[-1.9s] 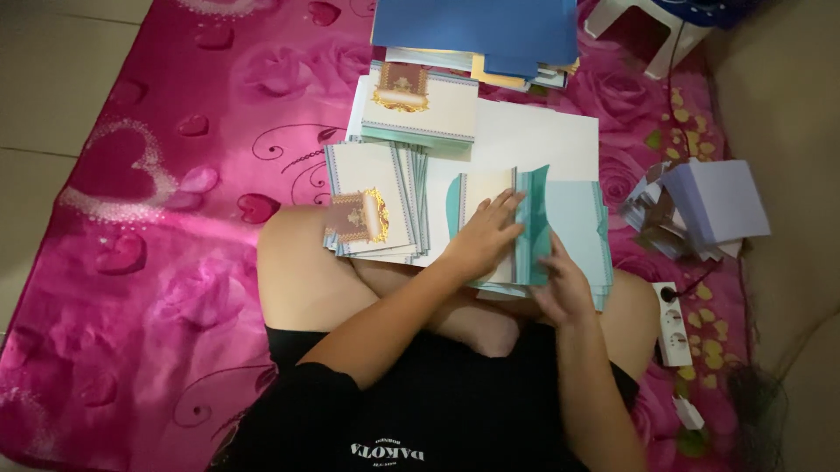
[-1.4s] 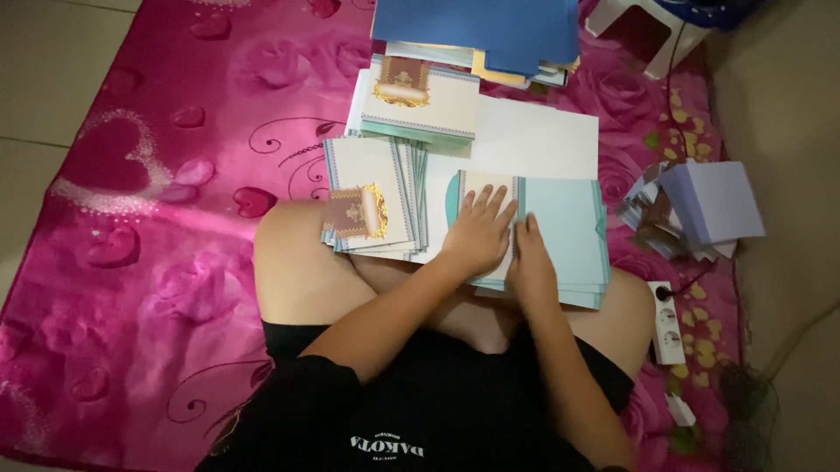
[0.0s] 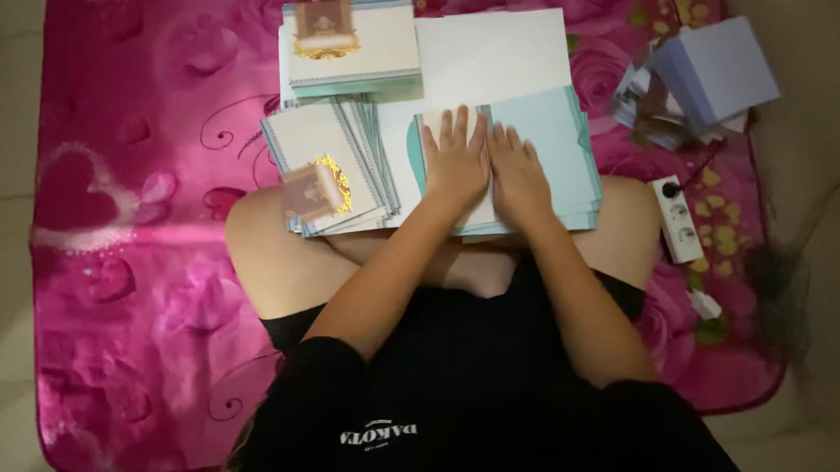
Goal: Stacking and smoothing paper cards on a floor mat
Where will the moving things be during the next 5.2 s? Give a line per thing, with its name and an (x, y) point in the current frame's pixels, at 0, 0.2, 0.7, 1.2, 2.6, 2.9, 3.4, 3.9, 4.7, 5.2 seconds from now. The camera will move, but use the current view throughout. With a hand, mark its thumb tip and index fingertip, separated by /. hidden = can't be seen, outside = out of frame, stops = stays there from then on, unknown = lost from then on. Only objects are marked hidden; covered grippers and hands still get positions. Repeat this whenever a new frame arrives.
cream and teal invitation card: (457, 169) (462, 168) (449, 162) (455, 179) (341, 174) stops
stack of unfolded teal cards: (549, 153) (549, 153) (549, 153) (549, 153) (537, 159) (521, 152) (511, 165) (538, 148) stops
cream and teal invitation card: hidden hidden hidden hidden hidden hidden (517, 163) (480, 172) (471, 173) (465, 172)
left hand: (485, 149)/(483, 117) (488, 134)/(483, 96) (481, 133)/(473, 95) (480, 239)/(499, 196) (440, 179)/(430, 150) (438, 158)/(427, 144) (502, 178)/(515, 156) (474, 143)/(462, 98) (498, 163)/(496, 127) (494, 145)/(496, 110)
right hand: (495, 170)/(489, 131) (503, 203)/(500, 164) (493, 194)/(494, 156) (512, 170)/(508, 150) (609, 184)/(623, 155) (596, 168)/(607, 153) (597, 170)/(605, 155) (518, 207)/(511, 180) (523, 184)/(511, 143) (521, 196)/(508, 158)

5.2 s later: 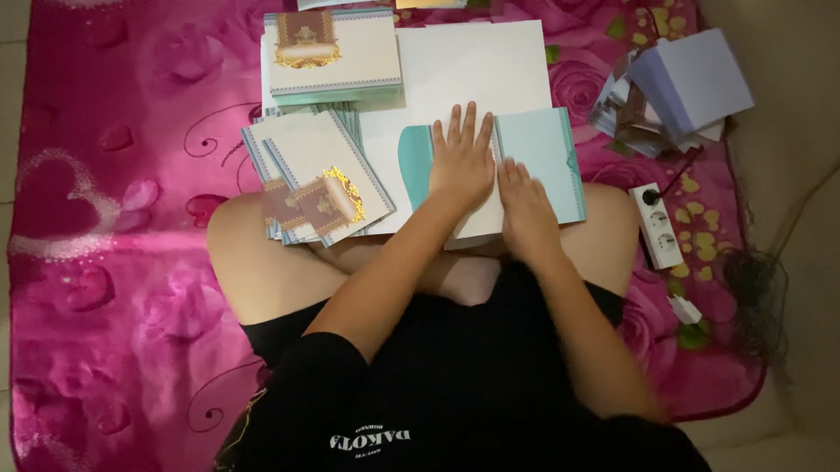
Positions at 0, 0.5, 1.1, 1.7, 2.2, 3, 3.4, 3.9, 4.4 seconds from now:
left hand: (486, 151)/(488, 117) (485, 150)/(488, 116) (484, 151)/(487, 117) (482, 152)/(485, 118) (492, 150)/(499, 119) (496, 155)/(504, 124) (491, 162)/(496, 129) (486, 159)/(492, 125) (487, 160)/(489, 124)
right hand: (512, 203)/(500, 165) (519, 218)/(510, 176) (517, 218)/(502, 179) (516, 219)/(502, 182) (517, 200)/(509, 158) (520, 210)/(517, 173) (519, 206)/(513, 168) (509, 174)/(499, 142) (507, 152)/(497, 116)

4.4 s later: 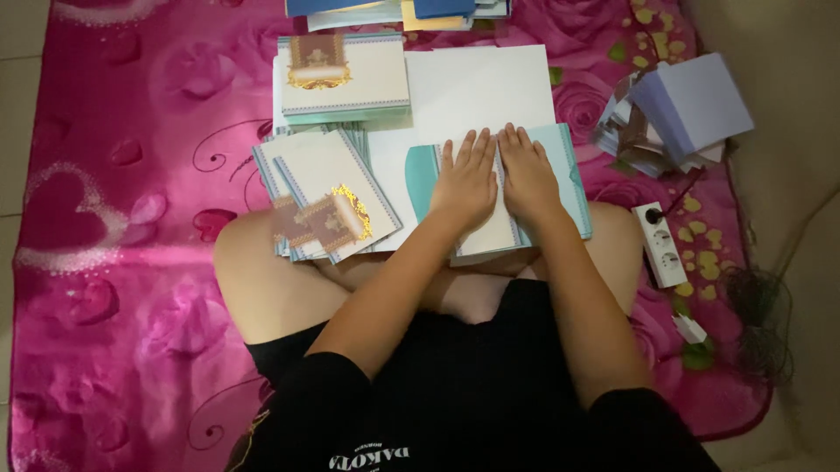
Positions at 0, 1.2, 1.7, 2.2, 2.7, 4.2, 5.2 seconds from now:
left hand: (491, 175)/(492, 141) (496, 182)/(498, 149) (490, 180)/(492, 148) (479, 178)/(483, 140) (477, 175)/(486, 135) (453, 195)/(430, 143) (478, 196)/(480, 163)
right hand: (510, 168)/(500, 133) (511, 176)/(506, 138) (510, 177)/(502, 139) (518, 238)/(535, 209) (520, 207)/(526, 210) (518, 208)/(521, 186) (478, 243)/(472, 238)

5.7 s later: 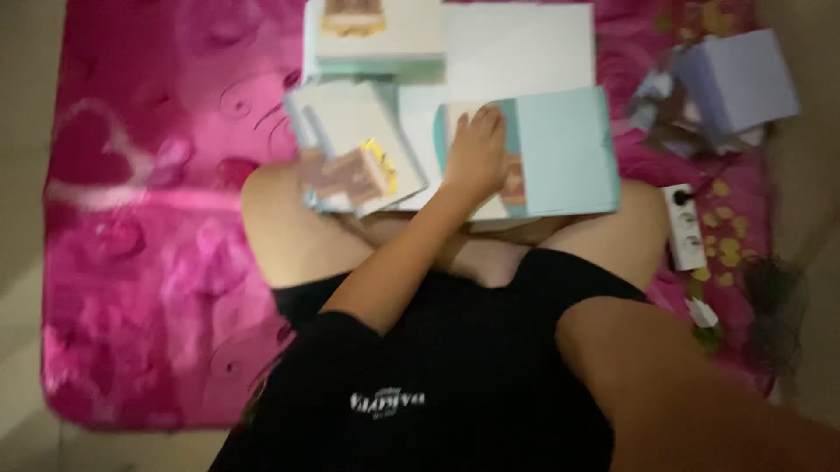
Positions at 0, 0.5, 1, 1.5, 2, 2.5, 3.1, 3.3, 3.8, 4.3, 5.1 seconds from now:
left hand: (503, 152)/(502, 116) (495, 148)/(496, 114) (494, 148)/(492, 113) (498, 152)/(493, 119) (494, 154)/(492, 121) (501, 149)/(505, 111) (496, 153)/(508, 119) (512, 154)/(509, 110) (478, 158)/(484, 124) (493, 164)/(518, 141) (503, 158)/(506, 124)
right hand: (500, 217)/(491, 202) (555, 233)/(546, 215) (524, 213)/(512, 180) (527, 215)/(522, 175) (517, 189)/(512, 151) (517, 164)/(513, 123) (517, 170)/(512, 128) (523, 210)/(518, 169) (517, 196)/(515, 156) (541, 194)/(551, 148) (520, 197)/(510, 154)

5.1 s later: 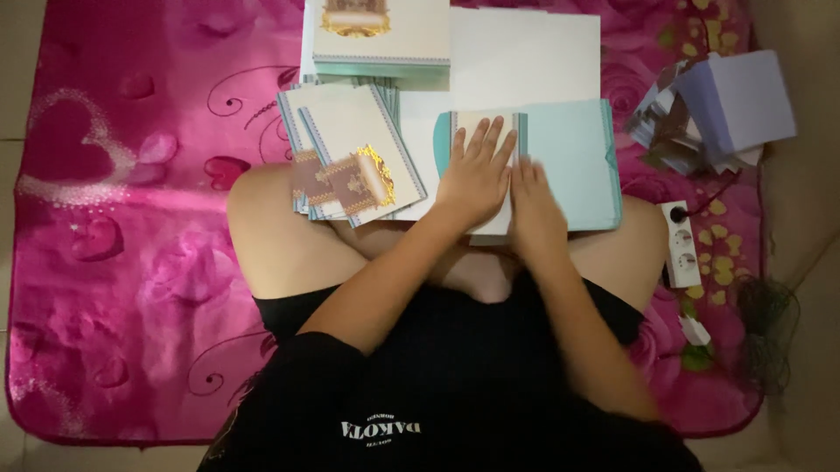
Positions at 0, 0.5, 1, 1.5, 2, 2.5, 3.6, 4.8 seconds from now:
stack of unfolded teal cards: (562, 157) (562, 157) (562, 157) (562, 157) (562, 157) (543, 173) (584, 164) (584, 164)
cream and teal invitation card: (490, 172) (487, 172) (483, 174) (483, 173) (496, 197) (378, 145) (338, 154) (338, 154)
cream and teal invitation card: hidden hidden hidden hidden hidden (541, 171) (505, 172) (489, 170)
left hand: (507, 169)/(513, 133) (505, 166)/(504, 131) (503, 165)/(505, 128) (503, 162)/(507, 128) (527, 215)/(539, 172) (372, 175)/(357, 119) (494, 145)/(485, 99) (522, 151)/(527, 118)
right hand: (522, 209)/(515, 164) (526, 218)/(518, 179) (528, 222)/(518, 182) (524, 194)/(518, 156) (555, 147)/(560, 111) (600, 184)/(631, 175) (544, 199)/(537, 168) (542, 224)/(539, 182)

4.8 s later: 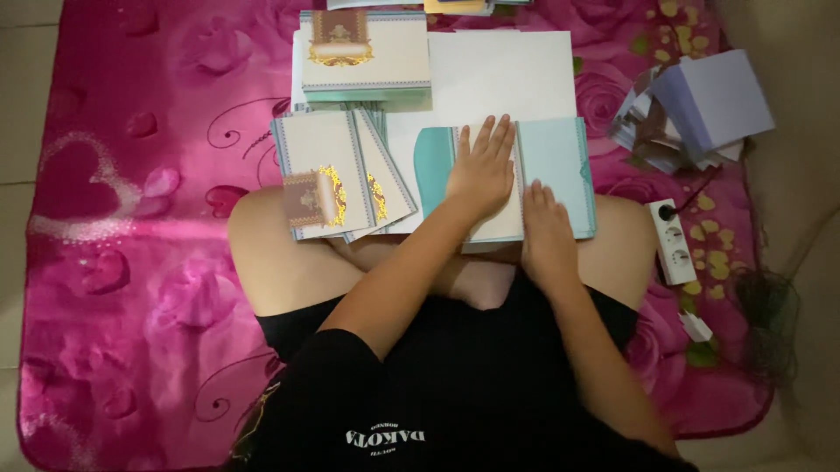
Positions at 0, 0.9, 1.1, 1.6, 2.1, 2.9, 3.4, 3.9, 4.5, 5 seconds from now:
cream and teal invitation card: (478, 181) (487, 186) (496, 186) (499, 163) (477, 185) (475, 186) (476, 188) (475, 178) (477, 181) (483, 192)
left hand: (507, 161)/(511, 128) (499, 164)/(501, 135) (509, 163)/(529, 129) (461, 148)/(449, 122) (496, 172)/(510, 130) (499, 164)/(496, 127) (501, 161)/(505, 132) (503, 172)/(499, 136) (496, 181)/(497, 142) (480, 184)/(491, 153)
right hand: (533, 230)/(527, 189) (532, 220)/(550, 197) (529, 220)/(533, 211) (537, 195)/(541, 183) (500, 206)/(498, 189) (518, 206)/(514, 166) (508, 187)/(510, 151) (508, 168)/(509, 123) (511, 152)/(508, 114) (500, 232)/(517, 195)

